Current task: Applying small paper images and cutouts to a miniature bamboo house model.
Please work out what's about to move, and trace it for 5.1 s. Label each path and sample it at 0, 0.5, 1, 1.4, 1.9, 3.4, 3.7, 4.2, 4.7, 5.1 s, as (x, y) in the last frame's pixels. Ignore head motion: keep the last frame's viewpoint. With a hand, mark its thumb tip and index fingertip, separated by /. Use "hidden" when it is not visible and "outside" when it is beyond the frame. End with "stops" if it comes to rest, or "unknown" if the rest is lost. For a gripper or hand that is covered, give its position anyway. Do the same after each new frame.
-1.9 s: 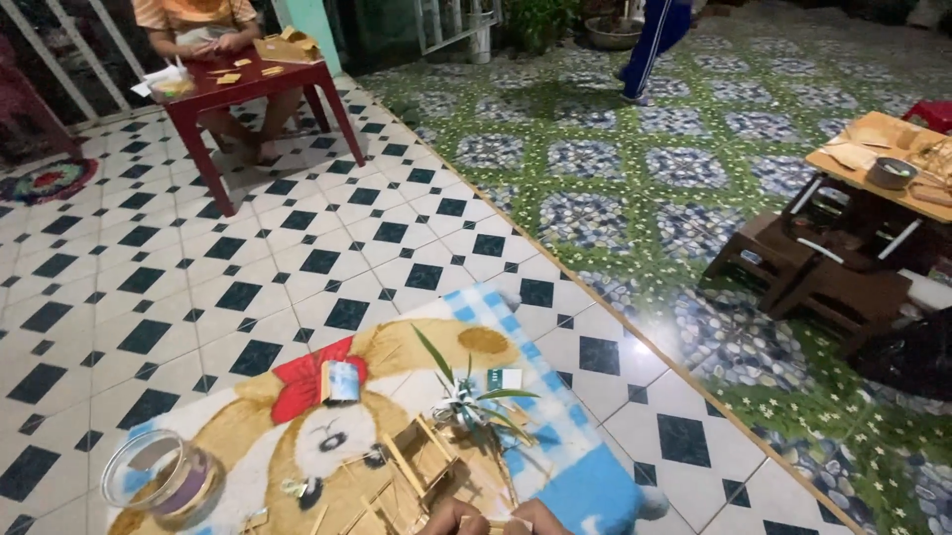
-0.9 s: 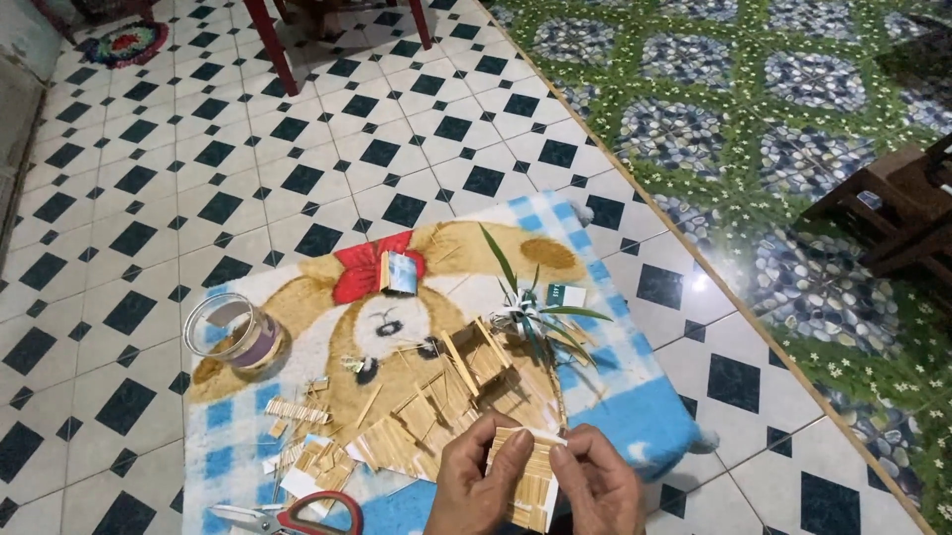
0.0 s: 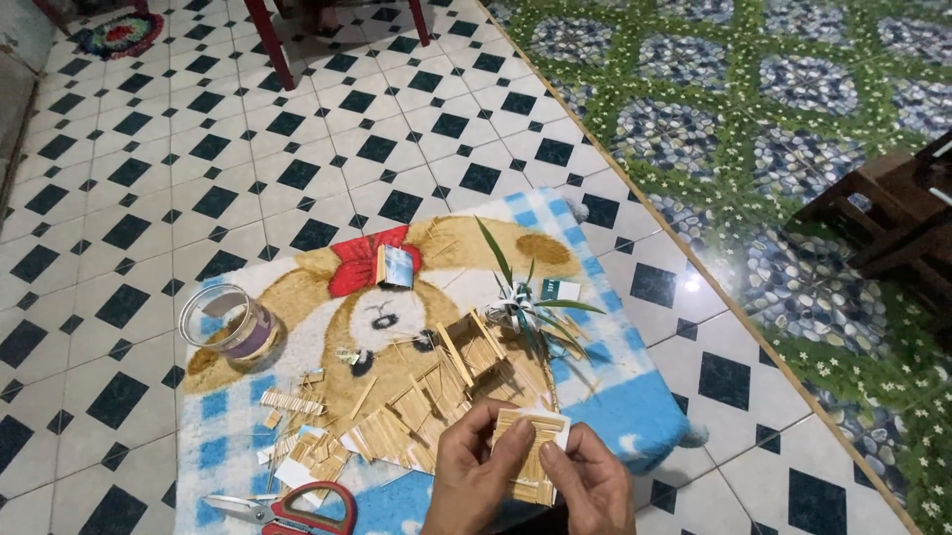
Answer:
small white card panel covered with bamboo sticks: (530, 453) (525, 424) (539, 420) (545, 428) (541, 424) (565, 427) (565, 429) (582, 459) (573, 486) (571, 490)
left hand: (527, 424)/(529, 417) (510, 429)/(504, 423) (529, 441)/(526, 419) (540, 442)/(531, 435) (550, 443)/(551, 411) (576, 439)/(576, 417) (573, 441)/(575, 413) (591, 465)/(594, 446) (571, 436)/(571, 451) (572, 439)/(569, 451)
right hand: (545, 441)/(547, 457) (574, 437)/(545, 452) (557, 447)/(558, 470) (582, 445)/(562, 449) (568, 449)/(570, 471) (611, 458)/(598, 464) (581, 465)/(592, 482) (598, 450)/(585, 453) (611, 456)/(598, 474) (608, 454)/(608, 483)

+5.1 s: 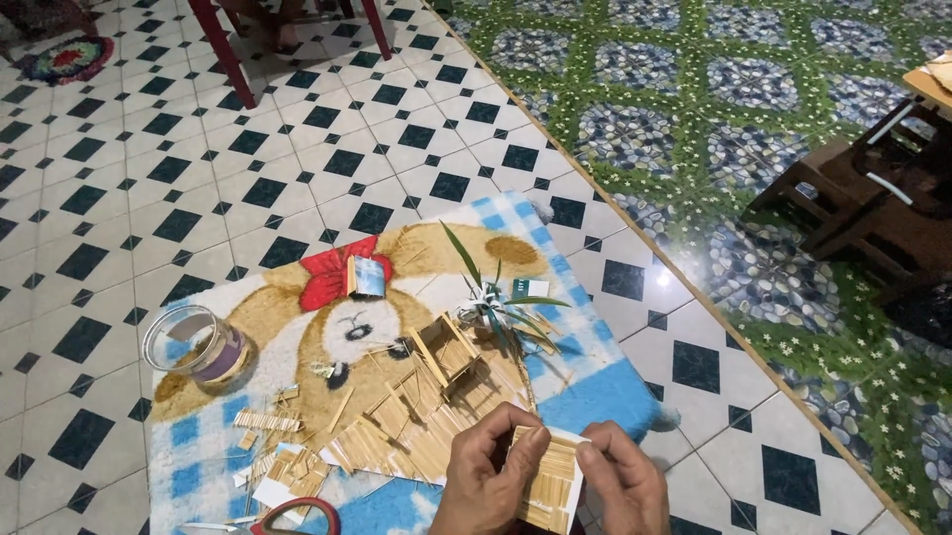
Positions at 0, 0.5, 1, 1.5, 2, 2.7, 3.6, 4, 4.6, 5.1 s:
small white card panel covered with bamboo sticks: (546, 477) (544, 477) (555, 463) (548, 444) (547, 460) outside outside (537, 508) (541, 527) (534, 525)
left hand: (543, 427)/(542, 439) (540, 427)/(540, 442) (528, 438)/(535, 435) (534, 446)/(524, 455) (511, 444)/(515, 452) (526, 515)/(521, 530) (547, 527)/(544, 534) (535, 488)/(531, 483) (541, 503)/(541, 501) (536, 499)/(536, 496)
right hand: (579, 439)/(581, 467) (568, 441)/(571, 464) (588, 431)/(581, 447) (556, 453)/(544, 452) (558, 471)/(547, 440) (556, 519)/(542, 499) (556, 524)/outside (583, 497)/(560, 498) (567, 498)/(569, 506) (585, 489)/(567, 494)

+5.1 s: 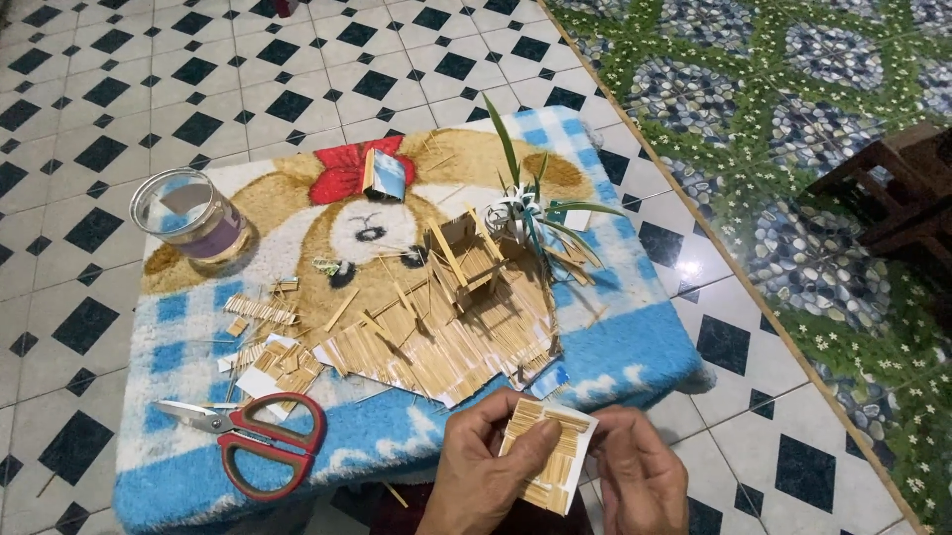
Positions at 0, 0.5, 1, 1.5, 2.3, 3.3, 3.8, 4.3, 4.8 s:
small white card panel covered with bamboo sticks: (546, 453) (554, 459) (542, 416) (542, 419) (563, 450) (566, 437) (556, 431) (559, 435) (563, 420)
left hand: (554, 423)/(554, 421) (563, 422)/(561, 423) (542, 382)/(550, 385) (537, 389)/(543, 389) (587, 413)/(580, 407) (586, 402)/(586, 404) (571, 399)/(576, 404) (572, 402)/(574, 408) (550, 388)/(562, 386)
right hand: (611, 424)/(586, 429) (582, 429)/(580, 446) (618, 431)/(590, 430) (561, 443)/(559, 461) (606, 419)/(602, 427) (615, 414)/(610, 421) (607, 415)/(599, 413) (609, 413)/(597, 423) (571, 430)/(576, 440)

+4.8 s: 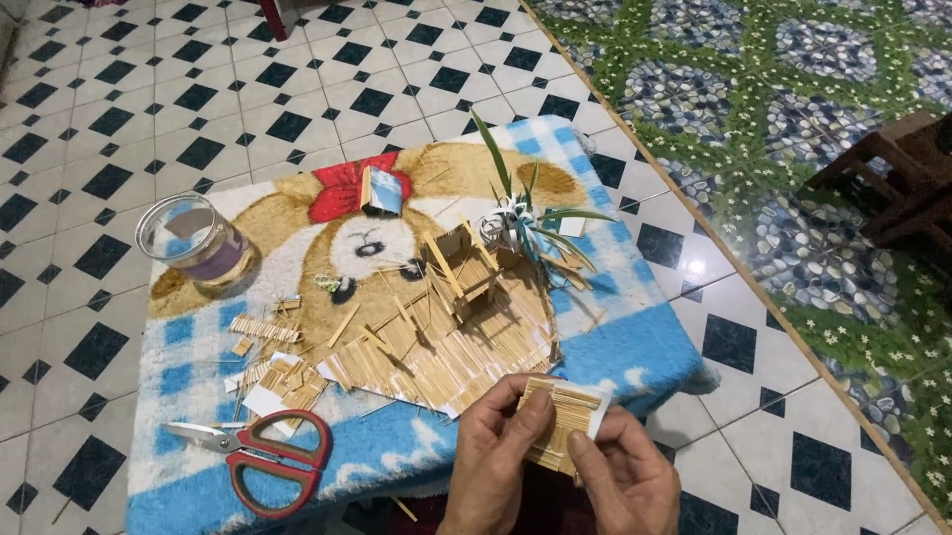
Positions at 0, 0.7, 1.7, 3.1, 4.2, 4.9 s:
small white card panel covered with bamboo sticks: (561, 425) (555, 439) (538, 409) (593, 396) (673, 415) (696, 408)
left hand: (546, 394)/(558, 391) (569, 420)/(568, 411) (537, 373)/(545, 378) (604, 360)/(605, 359) (711, 407)/(683, 379) (713, 413)/(691, 374)
right hand: (570, 435)/(576, 444) (603, 422)/(596, 420) (568, 441)/(569, 440) (637, 435)/(628, 436) (698, 442)/(685, 472) (723, 445)/(700, 461)

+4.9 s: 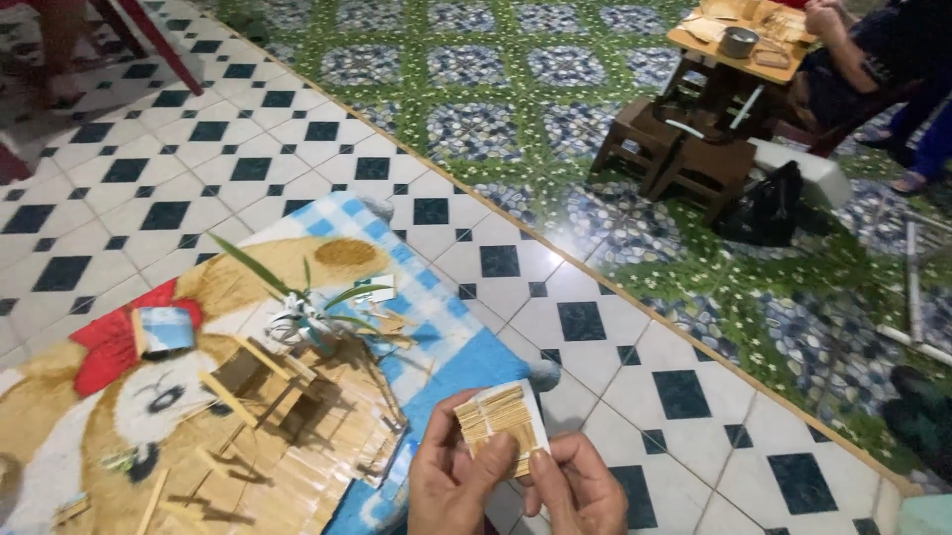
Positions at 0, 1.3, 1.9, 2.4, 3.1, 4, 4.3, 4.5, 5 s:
small white card panel covered with bamboo sticks: (503, 429) (468, 499) outside outside outside outside outside outside outside
left hand: (509, 432)/(491, 400) (467, 505)/(453, 476) outside outside outside unknown
right hand: (534, 452)/(525, 474) (495, 502)/(502, 521) outside outside outside outside outside outside outside

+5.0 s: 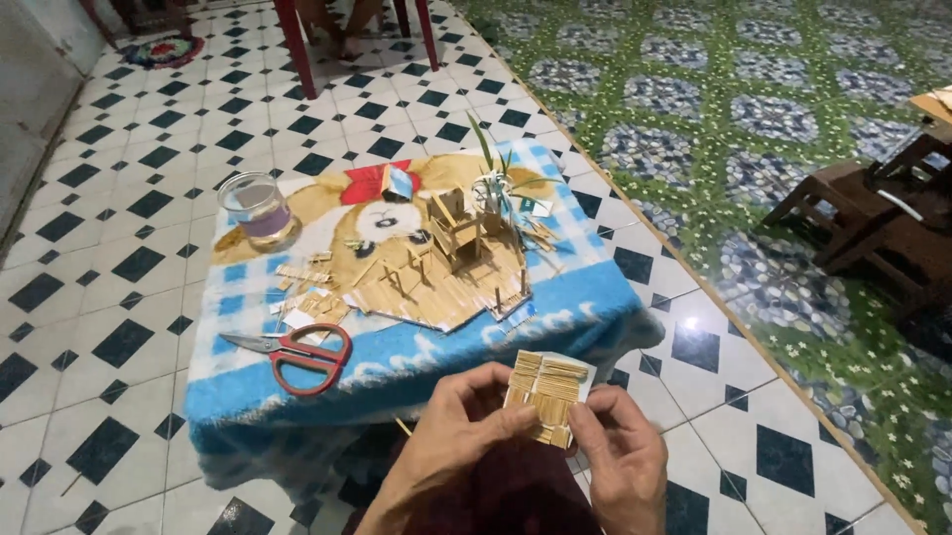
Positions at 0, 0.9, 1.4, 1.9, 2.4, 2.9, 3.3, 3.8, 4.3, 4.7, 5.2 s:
small white card panel covered with bamboo sticks: (547, 397) (502, 380) (493, 369) (353, 170) (515, 379) (526, 390) (530, 388) (498, 374) (512, 390) stops
left hand: (534, 412)/(534, 393) (519, 386)/(517, 363) (509, 378)/(505, 361) (379, 179)/(358, 160) (526, 389)/(527, 355) (542, 405)/(533, 370) (531, 396)/(535, 372) (503, 377)/(505, 356) (531, 400)/(519, 374) (540, 402)/(527, 381) (517, 391)/(523, 370)
right hand: (576, 407)/(572, 420) (523, 438)/(531, 405) (531, 421)/(534, 394) (542, 397)/(541, 381) (557, 390)/(554, 385) (542, 401)/(548, 388) (546, 393)/(549, 389) (537, 397)/(542, 385) (540, 396)/(544, 379) (536, 397)/(537, 387) (562, 379)/(553, 376)

